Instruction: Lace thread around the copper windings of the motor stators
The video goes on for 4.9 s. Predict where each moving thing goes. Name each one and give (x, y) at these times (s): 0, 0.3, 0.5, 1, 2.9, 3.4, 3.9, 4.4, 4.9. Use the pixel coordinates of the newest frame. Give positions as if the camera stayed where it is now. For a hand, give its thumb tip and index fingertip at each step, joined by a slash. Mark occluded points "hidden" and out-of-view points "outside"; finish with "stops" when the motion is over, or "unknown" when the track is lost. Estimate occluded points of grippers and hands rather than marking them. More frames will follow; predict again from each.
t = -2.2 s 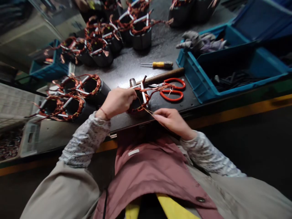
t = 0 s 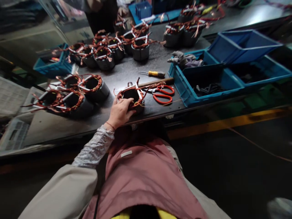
thin orange lacing thread: hidden (180, 150) (150, 114) (147, 111) hidden hidden (189, 139) (146, 116) (150, 116)
left hand: (136, 109)/(137, 103) (140, 111)/(140, 105) (134, 105)/(137, 101) (133, 99)/(139, 98) (143, 108)/(143, 102) (144, 106)/(142, 103) (143, 105)/(143, 101) (129, 104)/(133, 100) (135, 112)/(137, 104)

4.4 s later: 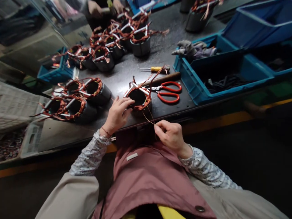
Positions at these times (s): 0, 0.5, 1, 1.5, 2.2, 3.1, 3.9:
motor stator with copper windings: (138, 99) (139, 100) (139, 100) (139, 100) (148, 104) (144, 100) (139, 101)
thin orange lacing thread: (150, 120) (154, 120) (155, 116) (151, 118) (155, 116) (148, 111) (153, 115)
left hand: (131, 108)/(135, 103) (138, 115)/(140, 107) (133, 109)/(137, 102) (131, 106)/(136, 102) (147, 114)/(151, 110) (140, 104)/(147, 100) (158, 123)/(159, 127)
right hand: (155, 124)/(154, 130) (158, 122)/(159, 128) (160, 120)/(160, 127) (154, 119)/(153, 124) (161, 119)/(158, 123) (149, 113)/(147, 118) (157, 139)/(151, 142)

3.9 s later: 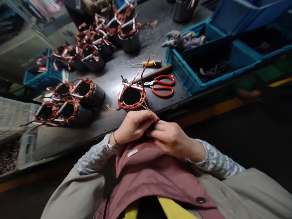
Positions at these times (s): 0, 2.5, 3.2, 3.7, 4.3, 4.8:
motor stator with copper windings: (132, 98) (138, 97) (139, 98) (143, 95) (141, 97) (139, 98)
thin orange lacing thread: (148, 110) (164, 139) (150, 113) (147, 104) (146, 109) (146, 114)
left hand: (153, 118)/(155, 122) (132, 111)/(133, 107) (136, 105)/(139, 100) (137, 101)/(143, 103) (141, 102)/(145, 105) (136, 98)/(142, 99)
right hand: (154, 134)/(149, 138) (196, 130)/(190, 120) (154, 115)/(153, 120) (146, 109)/(145, 113) (145, 114)/(147, 120) (148, 118)/(148, 124)

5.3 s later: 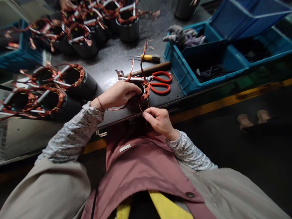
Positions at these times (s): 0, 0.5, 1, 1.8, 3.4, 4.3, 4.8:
thin orange lacing thread: (141, 109) (143, 104) (142, 102) (153, 105) (162, 126) (149, 110) (146, 108)
left hand: (134, 94)/(141, 95) (135, 95)/(141, 97) (135, 92)/(135, 95) (149, 110)/(150, 114) (132, 108)/(135, 100) (134, 97)/(140, 95) (137, 97)/(135, 101)
right hand: (145, 113)/(144, 119) (147, 107)/(146, 113) (143, 105)/(142, 109) (154, 120)/(151, 123) (194, 142)/(191, 127) (152, 118)/(152, 119) (148, 115)/(146, 114)

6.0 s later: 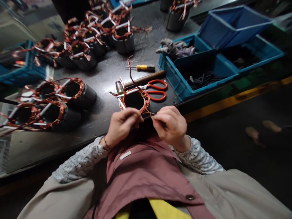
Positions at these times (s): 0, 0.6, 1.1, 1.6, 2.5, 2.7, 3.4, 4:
thin orange lacing thread: (150, 113) (147, 115) (159, 123) (143, 132) (134, 110) (136, 110) (136, 108) (149, 116)
left hand: (142, 114)/(144, 118) (143, 122)/(147, 125) (141, 118)/(140, 107) (142, 118)/(140, 109) (127, 110)/(133, 112) (129, 111)/(135, 115) (132, 112)/(137, 111) (137, 112)/(141, 106)
right hand: (154, 119)/(151, 122) (146, 112)/(150, 121) (175, 128)/(173, 136) (156, 154)/(158, 162) (138, 114)/(134, 112) (140, 113)/(136, 112) (136, 110)/(135, 109) (153, 122)/(150, 120)

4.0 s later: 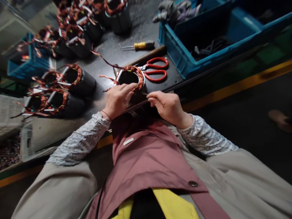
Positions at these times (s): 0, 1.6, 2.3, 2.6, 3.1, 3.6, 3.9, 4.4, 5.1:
motor stator with copper windings: (130, 82) (130, 78) (127, 75) (128, 75) (126, 76) (129, 82) (131, 81) stops
thin orange lacing thread: (144, 94) (150, 94) (146, 95) (143, 88) (137, 86) (135, 90) (135, 97) (143, 97) (151, 99)
left hand: (132, 91)/(136, 86) (126, 82)/(129, 87) (145, 86)/(148, 90) (140, 85)/(143, 87) (134, 92)/(136, 89) (135, 90)/(136, 91) (133, 92)/(137, 89) (141, 103)/(147, 100) (146, 105)/(148, 104)
right hand: (147, 99)/(145, 99) (162, 81)/(154, 91) (149, 99)/(150, 103) (147, 91)/(145, 89) (141, 89)/(137, 91) (142, 91)/(143, 98) (137, 108)/(137, 114) (144, 96)/(141, 80) (155, 83)/(145, 78)

